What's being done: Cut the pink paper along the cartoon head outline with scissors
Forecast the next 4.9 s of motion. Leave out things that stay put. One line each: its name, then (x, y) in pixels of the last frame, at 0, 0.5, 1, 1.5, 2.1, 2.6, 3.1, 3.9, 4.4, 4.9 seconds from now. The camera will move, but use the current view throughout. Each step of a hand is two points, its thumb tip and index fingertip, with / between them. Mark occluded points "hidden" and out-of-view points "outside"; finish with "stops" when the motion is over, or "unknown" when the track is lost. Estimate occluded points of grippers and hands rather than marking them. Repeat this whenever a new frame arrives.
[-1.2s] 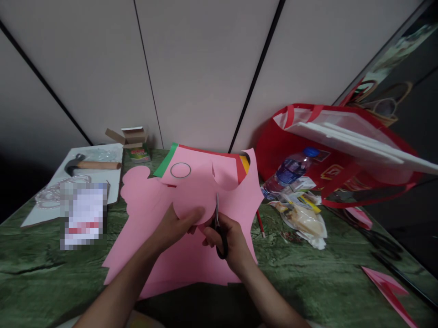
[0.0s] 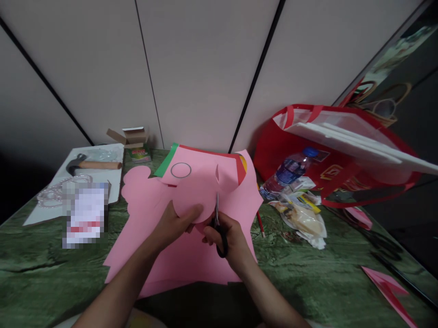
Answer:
left hand: (202, 206)/(195, 220) (204, 211)/(198, 224) (204, 212)/(197, 225) (203, 213)/(195, 225) (201, 212)/(193, 226) (201, 213)/(195, 224) (201, 212)/(193, 226) (199, 210)/(188, 227) stops
right hand: (203, 227)/(208, 229) (200, 235)/(210, 228) (201, 232)/(208, 228) (202, 228)/(207, 227) (200, 235)/(211, 228) (201, 233)/(210, 228) (202, 232)/(209, 228) stops

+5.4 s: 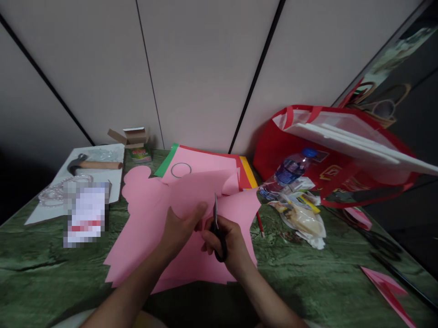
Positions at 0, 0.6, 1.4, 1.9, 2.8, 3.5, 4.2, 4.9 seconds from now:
round pink paper cutout: (194, 195) (201, 201) (200, 200) (199, 199) (197, 196) (196, 194) (194, 198) (198, 201)
left hand: (203, 201)/(197, 221) (210, 211)/(208, 219) (211, 212)/(203, 221) (208, 211)/(201, 220) (206, 210)/(195, 226) (202, 205)/(191, 229) (206, 209)/(201, 219) (210, 214)/(206, 221)

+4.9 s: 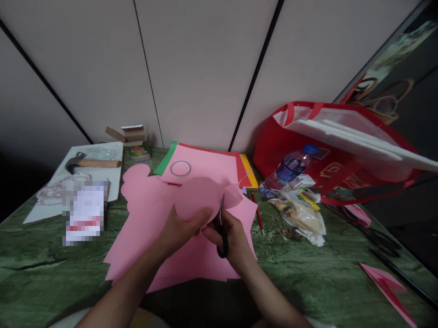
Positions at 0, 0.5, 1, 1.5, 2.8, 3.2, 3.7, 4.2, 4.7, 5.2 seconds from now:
left hand: (210, 212)/(206, 219) (208, 210)/(205, 211) (206, 209)/(201, 217) (206, 208)/(202, 214) (202, 203)/(195, 223) (209, 212)/(205, 217) (207, 211)/(204, 214) (205, 210)/(202, 218) (204, 209)/(199, 221) (202, 207)/(195, 226)

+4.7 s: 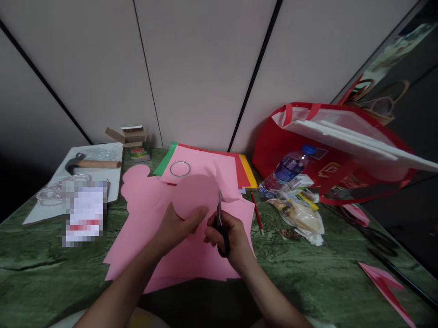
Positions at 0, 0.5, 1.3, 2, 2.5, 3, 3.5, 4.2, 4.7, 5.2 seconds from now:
left hand: (204, 209)/(198, 220) (202, 207)/(194, 226) (208, 210)/(206, 210) (210, 211)/(208, 209) (209, 212)/(207, 204) (207, 212)/(205, 215) (205, 211)/(202, 219) (202, 209)/(194, 225) (201, 205)/(192, 226) (204, 209)/(200, 216)

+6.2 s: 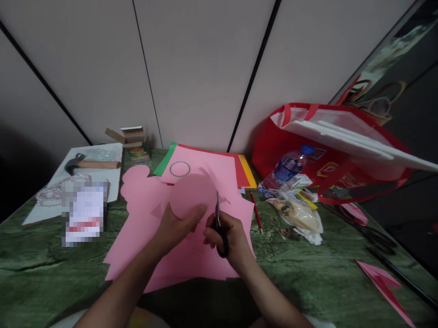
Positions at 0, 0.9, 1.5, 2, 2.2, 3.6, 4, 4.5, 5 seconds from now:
black-handled scissors: (218, 225) (219, 225) (218, 223) (224, 214) (224, 211) (210, 227) (216, 223) (220, 216) (223, 215)
round pink paper cutout: (193, 196) (193, 195) (192, 194) (170, 180) (139, 186) hidden (139, 188) stops
pink paper sheet with curved cut edges: hidden hidden hidden hidden hidden hidden (184, 185) (190, 191) (197, 191)
left hand: (202, 207)/(196, 221) (202, 207)/(196, 217) (199, 206)/(192, 221) (178, 187)/(178, 202) (151, 179)/(155, 187) unknown
right hand: (200, 229)/(209, 230) (201, 230)/(208, 228) (200, 231)/(209, 230) (209, 212)/(213, 210) (210, 210)/(214, 207) (193, 240)/(198, 227) (198, 229)/(202, 219) (206, 214)/(209, 218) (208, 216)/(218, 218)

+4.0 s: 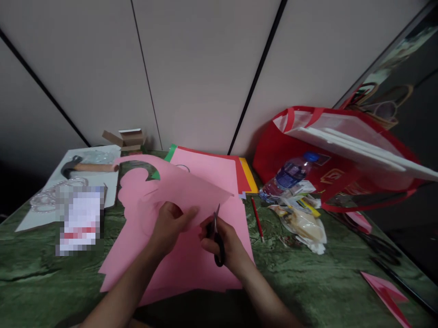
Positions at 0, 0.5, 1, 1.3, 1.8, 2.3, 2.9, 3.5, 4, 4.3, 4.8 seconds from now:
black-handled scissors: (217, 235) (221, 228) stops
pink paper sheet with curved cut edges: (183, 193) (190, 200) (197, 199) stops
left hand: (197, 207)/(182, 219) (204, 215)/(190, 233) (208, 220)/(200, 228) (206, 217)/(201, 225) (207, 220)/(203, 227) (208, 220)/(204, 230) (207, 221)/(202, 234) (207, 221)/(201, 229) unknown
right hand: (198, 243)/(202, 230) (206, 225)/(209, 229) (208, 228)/(219, 229) (207, 228)/(216, 228) (206, 228)/(217, 231) (208, 226)/(215, 230) (209, 224)/(213, 232) (206, 231)/(214, 227) (207, 230)/(214, 229) (206, 230)/(216, 231) (207, 227)/(211, 230)

